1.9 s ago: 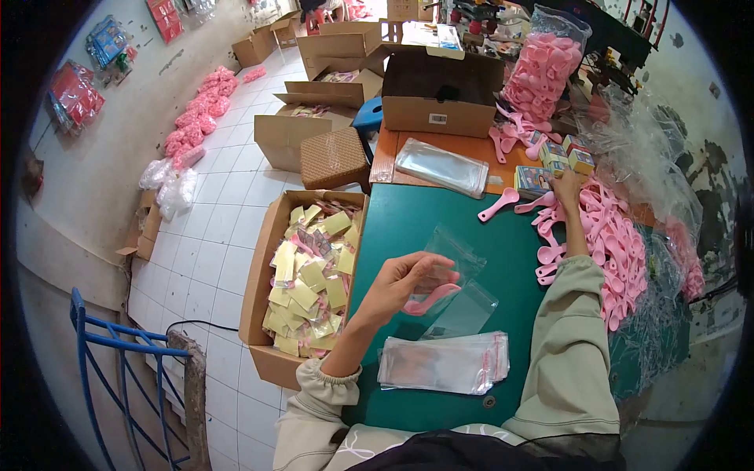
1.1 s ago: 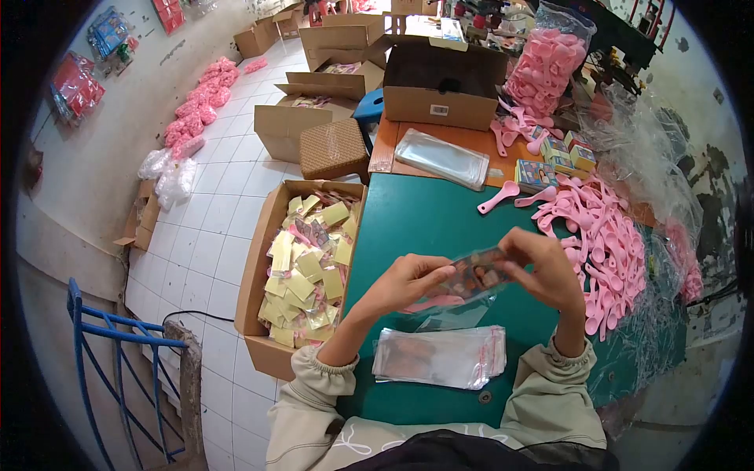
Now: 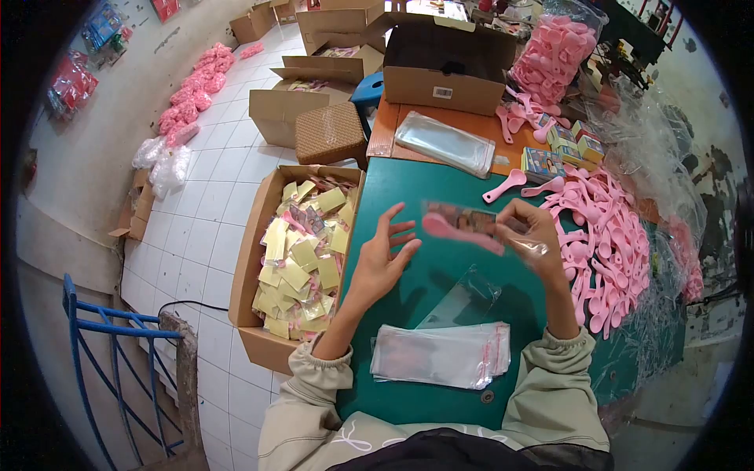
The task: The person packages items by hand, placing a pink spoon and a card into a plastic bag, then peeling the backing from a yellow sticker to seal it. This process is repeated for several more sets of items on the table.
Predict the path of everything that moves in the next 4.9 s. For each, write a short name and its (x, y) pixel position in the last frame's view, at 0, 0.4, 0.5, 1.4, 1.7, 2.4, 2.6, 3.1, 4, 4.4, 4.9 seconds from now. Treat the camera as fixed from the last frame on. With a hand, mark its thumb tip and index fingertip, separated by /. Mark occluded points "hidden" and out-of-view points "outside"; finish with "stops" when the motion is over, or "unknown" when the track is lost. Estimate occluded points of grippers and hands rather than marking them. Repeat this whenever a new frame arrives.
clear plastic bag: (477, 230) (431, 231) (432, 231) (433, 246) (434, 246) (435, 242) (441, 240) (436, 235) (381, 233) hidden hidden
pink plastic spoon: (459, 234) hidden hidden hidden (448, 260) (450, 253) (456, 250) (452, 259) (392, 260) hidden hidden
picture card with yellow back: (463, 220) (433, 210) (433, 211) (431, 230) (432, 232) (434, 225) (436, 224) (435, 231) (380, 227) hidden hidden
pink plastic spoon: (505, 185) (505, 185) (505, 185) (505, 185) (505, 185) (505, 185) (505, 185) (505, 185) (510, 181) (493, 198) (499, 224)
thin clear backing strip: hidden hidden hidden (440, 292) (466, 285) hidden hidden hidden hidden hidden hidden
left hand: (419, 244)/(409, 209) (416, 267)/(410, 235) (417, 269)/(412, 236) (428, 280)/(426, 237) (423, 277)/(430, 245) (428, 272)/(442, 261) (421, 272)/(429, 256) (427, 268)/(420, 263) (367, 261)/(368, 236) (427, 273)/(415, 258) (446, 280)/(450, 267)
right hand: (489, 230)/(495, 223) (439, 277)/(438, 257) (434, 278)/(434, 262) (446, 303)/(447, 293) (485, 291)/(490, 281) (462, 279)/(466, 256) (466, 267)/(470, 257) (460, 255)/(460, 257) (499, 202)/(488, 187) (501, 204)/(491, 191) (523, 199)/(522, 190)

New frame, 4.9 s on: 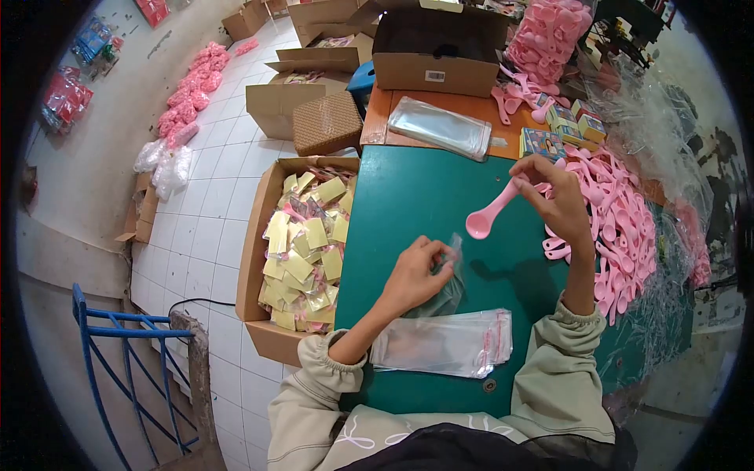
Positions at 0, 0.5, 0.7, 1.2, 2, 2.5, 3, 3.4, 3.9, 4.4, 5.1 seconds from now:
clear plastic bag: (442, 280) (440, 257) (444, 256) (449, 256) (416, 228) (425, 250) (426, 275) (435, 273) (446, 280) (455, 257) (460, 233)
pink plastic spoon: (495, 208) (486, 207) (482, 193) (459, 241) (398, 258) (403, 273) (409, 285) (417, 280) (428, 288) (451, 267) (451, 244)
picture card with yellow back: hidden hidden hidden (541, 141) (540, 144) (542, 143) (476, 239) (490, 237) (475, 256) (466, 245) (450, 225)
left hand: (443, 267)/(447, 253) (445, 242)/(444, 237) (444, 241)/(447, 246) (448, 242)/(459, 233) (397, 210)/(425, 215) (417, 224)/(440, 229) (431, 245)/(444, 257) (436, 244)/(450, 251) (450, 254)/(462, 257) (442, 261)/(447, 225) (419, 248)/(420, 203)
right hand: (518, 181)/(516, 173) (513, 180)/(511, 172) (515, 172)/(514, 163) (475, 209)/(478, 196) (557, 140)/(566, 146) (558, 138)/(556, 135) (499, 226)/(501, 219) (511, 223)/(514, 219) (487, 253)/(493, 241) (483, 245)/(490, 236) (490, 232)/(491, 227)

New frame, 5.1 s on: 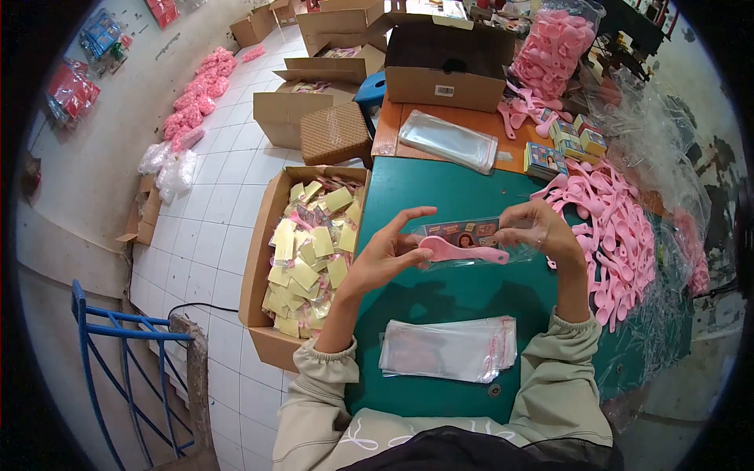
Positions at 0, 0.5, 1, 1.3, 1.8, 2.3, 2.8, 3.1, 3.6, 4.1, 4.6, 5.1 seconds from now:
clear plastic bag: (474, 241) (446, 216) (444, 219) (445, 223) (444, 219) (445, 219) (444, 226) (445, 232) (446, 228) (443, 220) stops
picture card with yellow back: (462, 234) (443, 200) (442, 203) (443, 208) (443, 202) (443, 203) (443, 211) (441, 212) (443, 210) (441, 214) stops
thin clear backing strip: hidden hidden hidden hidden hidden (432, 246) (457, 264) hidden hidden hidden hidden hidden
left hand: (432, 256)/(432, 214) (432, 248)/(419, 221) (439, 263)/(422, 224) (437, 266)/(423, 225) (434, 265)/(423, 226) (430, 258)/(421, 229) (432, 256)/(427, 228) (431, 258)/(438, 246) (431, 252)/(438, 244) (435, 250)/(428, 250) (435, 246)/(424, 237) (431, 250)/(427, 221)
right hand: (498, 241)/(500, 237) (465, 257)/(458, 235) (467, 252)/(456, 250) (472, 252)/(458, 248) (458, 250)/(452, 240) (442, 269)/(443, 260) (480, 274)/(483, 267) (642, 211)/(643, 202) (460, 252)/(463, 238) (467, 238)/(467, 240) (464, 236)/(470, 233) (479, 229)/(471, 213)

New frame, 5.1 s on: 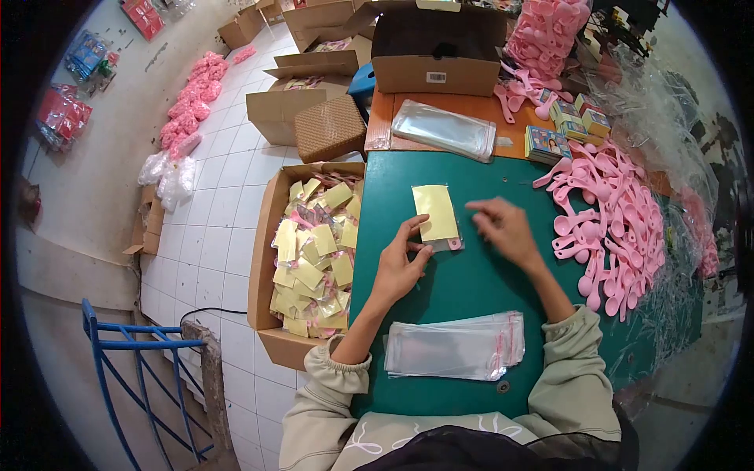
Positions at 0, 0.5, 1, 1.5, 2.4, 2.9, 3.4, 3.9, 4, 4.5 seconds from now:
clear plastic bag: (437, 218) (417, 235) (329, 223) hidden hidden hidden hidden hidden hidden hidden
pink plastic spoon: (454, 243) (424, 266) hidden hidden hidden hidden hidden hidden hidden hidden
picture card with yellow back: (435, 212) (417, 229) (329, 219) hidden hidden hidden hidden hidden hidden hidden
clear plastic bag: hidden hidden hidden hidden (451, 290) (458, 279) (446, 245) (443, 249) (443, 250) (458, 289)
pink plastic spoon: hidden (546, 195) (555, 193) (564, 183) (484, 240) (476, 261) (437, 274) (422, 280) (423, 281) (439, 299)
picture card with yellow back: hidden (548, 148) (548, 148) (548, 148) (548, 148) (548, 148) (548, 148) (549, 141) (533, 144) (485, 274)
left hand: (431, 247)/(425, 217) (396, 263)/(405, 236) (316, 254)/(313, 224) (473, 327)/(469, 313) (451, 264)/(446, 248) (456, 262)/(457, 242) (433, 230)/(452, 235) (418, 235)/(437, 236) (422, 237)/(441, 238) (456, 264)/(464, 259)
right hand: (481, 222)/(472, 205) (548, 197)/(545, 192) (557, 179)/(554, 178) (575, 158)/(563, 150) (505, 212)/(516, 200) (492, 231)/(505, 223) (513, 241)/(473, 236) (568, 138)/(577, 139) (554, 147)/(556, 150) (501, 268)/(506, 252)

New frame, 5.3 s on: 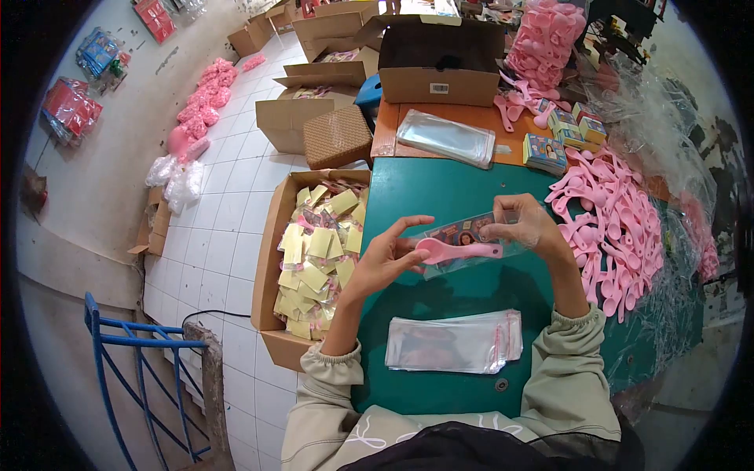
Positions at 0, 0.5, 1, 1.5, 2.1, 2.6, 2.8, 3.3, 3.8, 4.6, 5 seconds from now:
clear plastic bag: (471, 244) (473, 234) (456, 221) (457, 219) (452, 226) (455, 230) (455, 229) (455, 230) (457, 233) (450, 229) (451, 228)
pink plastic spoon: (457, 251) (461, 242) hidden hidden (463, 240) (471, 238) (471, 237) (472, 239) (470, 242) (460, 240) (464, 236)
picture card with yellow back: (462, 234) (460, 226) (451, 200) (452, 202) (449, 210) (450, 212) (450, 213) (450, 214) (451, 215) (448, 212) (446, 210)
thin clear backing strip: hidden hidden hidden hidden hidden hidden hidden (454, 267) (505, 252) hidden hidden
left hand: (428, 251)/(430, 219) (429, 242)/(418, 206) (439, 252)/(426, 223) (443, 252)/(426, 219) (440, 245)/(419, 210) (444, 256)/(427, 215) (445, 256)/(430, 214) (447, 254)/(430, 216) (448, 254)/(432, 218) (433, 237)/(427, 223) (433, 252)/(431, 246)
right hand: (483, 236)/(501, 233) (487, 227)/(486, 220) (475, 260)/(469, 251) (463, 268)/(465, 258) (459, 291)/(460, 284) (474, 285)/(468, 270) (468, 285)/(462, 270) (462, 285)/(462, 278) (535, 250)/(539, 247) (469, 247)/(466, 230) (474, 245)/(475, 236)

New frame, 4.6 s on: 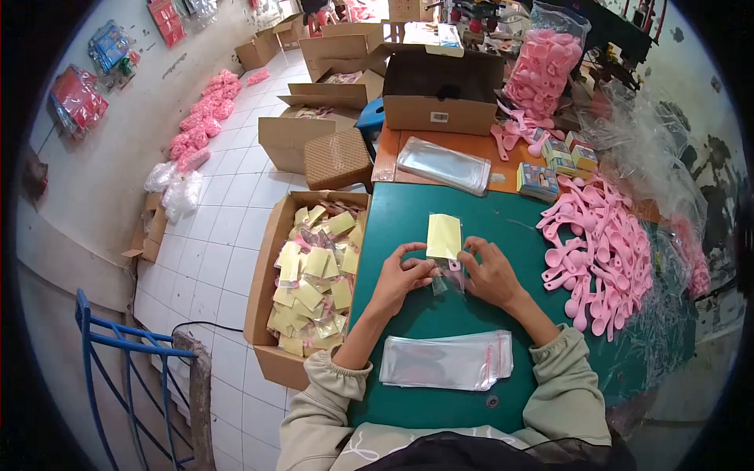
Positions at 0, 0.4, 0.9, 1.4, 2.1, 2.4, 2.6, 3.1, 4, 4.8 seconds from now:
stack of clear plastic bags: (445, 360) (445, 360) (445, 360) (445, 360) (445, 361) (453, 360) (461, 355) stops
bunch of pink plastic spoons: hidden hidden hidden (559, 267) (559, 267) (559, 267) (559, 267) (547, 266) (511, 241) (511, 241)
pink plastic spoon: hidden hidden hidden hidden hidden hidden hidden hidden (540, 212) (520, 274)
left hand: (429, 260)/(424, 246) (428, 274)/(427, 268) (435, 268)/(426, 267) (432, 266)/(429, 247) (367, 332)/(349, 282) (433, 391)/(436, 336) (447, 382)/(449, 334) (435, 390)/(436, 335) (470, 347)/(472, 323) (482, 331)/(481, 322)
right hand: (463, 270)/(461, 254) (467, 268)/(469, 260) (463, 255)/(466, 257) (461, 258)/(459, 245) (503, 386)/(503, 327) (506, 380)/(508, 325) (508, 379)/(513, 321) (550, 273)/(568, 252) (543, 211)/(546, 203) (529, 246)/(528, 243)

